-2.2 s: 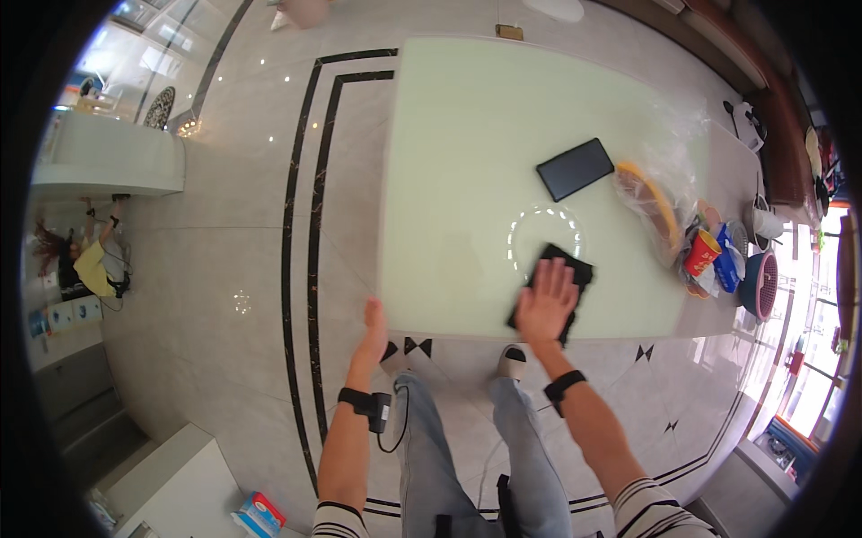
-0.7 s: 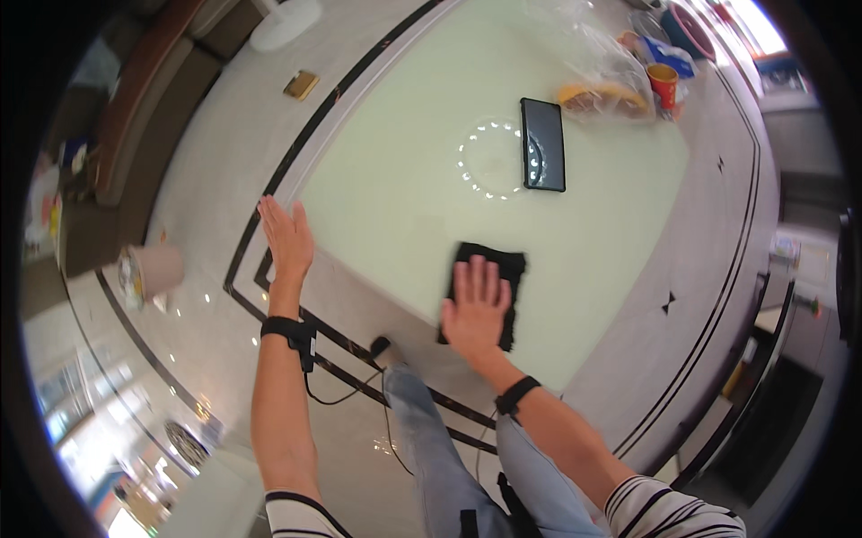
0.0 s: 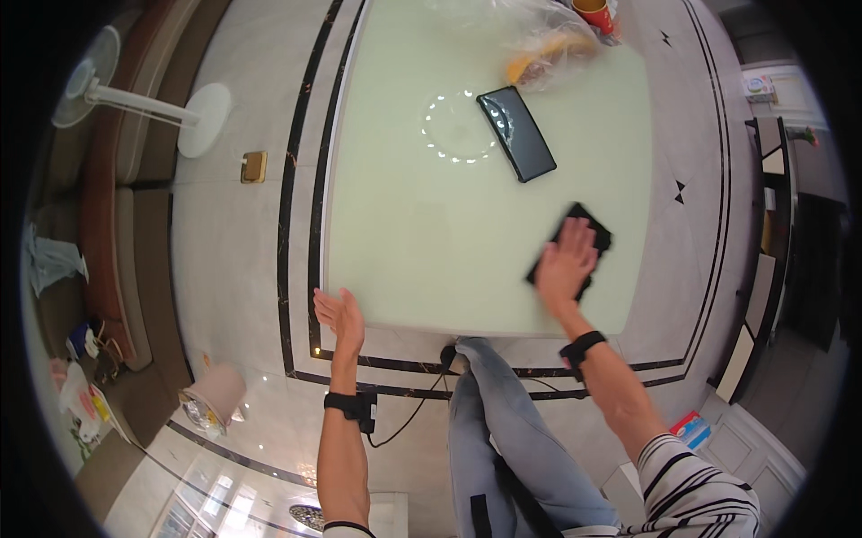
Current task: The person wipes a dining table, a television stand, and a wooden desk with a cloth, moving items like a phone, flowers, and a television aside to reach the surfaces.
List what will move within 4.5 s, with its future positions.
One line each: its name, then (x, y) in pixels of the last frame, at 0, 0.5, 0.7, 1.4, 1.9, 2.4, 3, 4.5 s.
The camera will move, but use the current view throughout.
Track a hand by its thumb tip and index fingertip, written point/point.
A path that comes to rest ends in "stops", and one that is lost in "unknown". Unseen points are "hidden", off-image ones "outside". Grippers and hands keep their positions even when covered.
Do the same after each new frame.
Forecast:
black cloth: (570, 252) (479, 263) (584, 260) (515, 264) (416, 153) (396, 246) (425, 52) outside
left hand: (344, 288)/(315, 289) (330, 285)/(326, 290) (337, 281)/(331, 290) (343, 143)/(338, 157) (346, 125)/(354, 155) (378, 18)/outside outside outside
right hand: (549, 245)/(571, 218) (451, 280)/(449, 239) (571, 243)/(597, 228) (496, 250)/(528, 230) (391, 132)/(429, 117) (389, 225)/(429, 230) (405, 34)/(440, 34) outside

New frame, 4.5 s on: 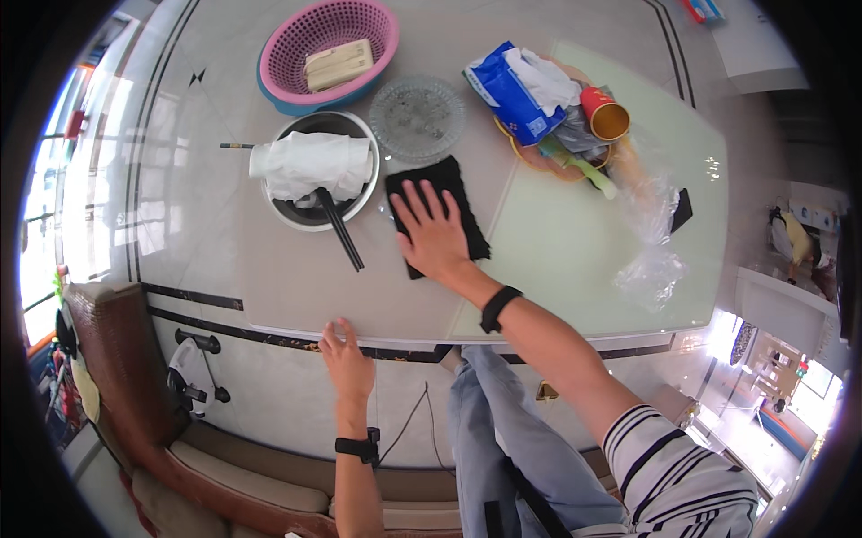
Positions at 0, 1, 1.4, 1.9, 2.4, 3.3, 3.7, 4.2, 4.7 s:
black cloth: (438, 218) (322, 276) (499, 298) (292, 274) (280, 258) (276, 158) (286, 69) (309, 48) (335, 36)
left hand: (351, 356)/(341, 319) (263, 306)/(240, 293) (266, 290)/(275, 281) (247, 287)/(272, 288) (237, 270)/(276, 292) (280, 18)/(294, 26) (299, 7)/(308, 46) (316, 4)/(310, 50) outside/(414, 16)
right hand: (401, 235)/(397, 196) (294, 293)/(289, 256) (484, 283)/(513, 265) (267, 287)/(263, 253) (257, 267)/(262, 232) (251, 170)/(272, 126) (259, 64)/(292, 45) (299, 35)/(333, 34) (335, 17)/(363, 29)

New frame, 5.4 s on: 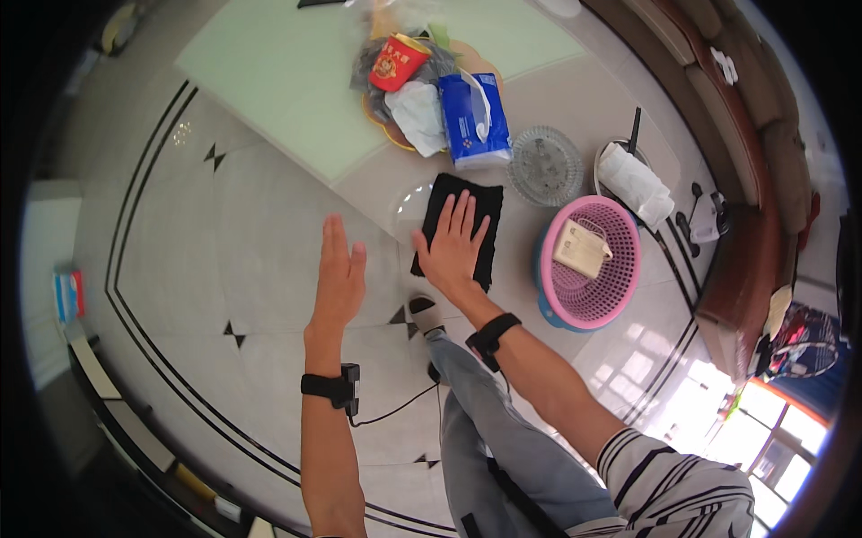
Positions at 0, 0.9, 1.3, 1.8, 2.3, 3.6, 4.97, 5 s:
black cloth: (458, 231) (489, 247) (493, 245) (394, 207) (419, 233) (246, 64) (292, 74) (286, 67)
left hand: (361, 245)/(340, 218) (349, 187)/(320, 159) (344, 189)/(324, 159) (290, 143)/(271, 116) (286, 145)/(278, 121) (204, 70)/(189, 72) (230, 29)/(224, 48) (230, 30)/(225, 49)
right hand: (415, 234)/(454, 196) (463, 234)/(502, 216) (472, 229)/(509, 212) (362, 195)/(394, 170) (404, 218)/(437, 203) (219, 72)/(234, 48) (296, 62)/(321, 54) (292, 57)/(316, 49)

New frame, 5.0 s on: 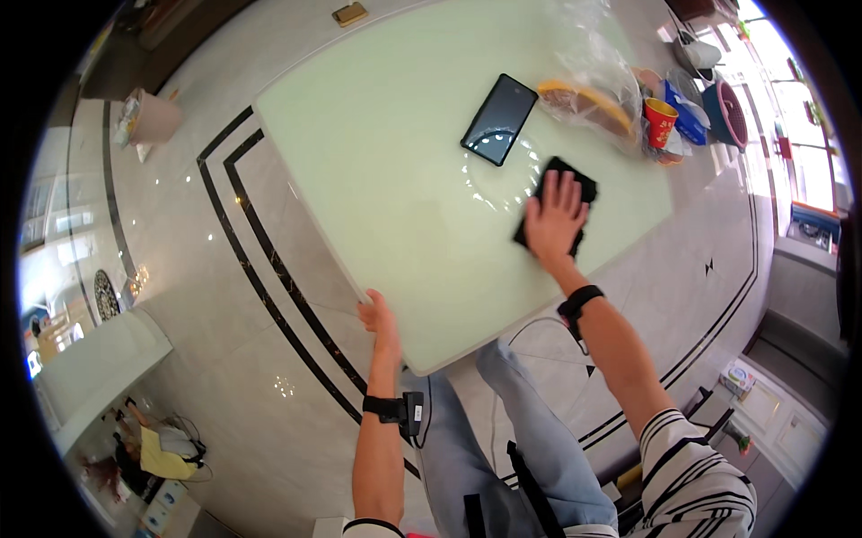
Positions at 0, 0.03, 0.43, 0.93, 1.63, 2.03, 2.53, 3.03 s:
black cloth: (556, 207) (536, 211) (408, 261) (430, 194) (448, 231) (358, 125) (381, 186) (316, 95)
left hand: (364, 289)/(356, 306) (365, 289)/(357, 306) (323, 282)/(315, 275) (290, 118)/(263, 103) (288, 110)/(263, 103) (296, 83)/(284, 81) (294, 95)/(286, 102) (283, 75)/(301, 104)
right hand: (523, 201)/(544, 171) (510, 204)/(530, 173) (372, 269)/(379, 229) (399, 182)/(429, 152) (435, 212)/(475, 205) (328, 116)/(359, 89) (348, 178)/(382, 153) (288, 81)/(322, 63)

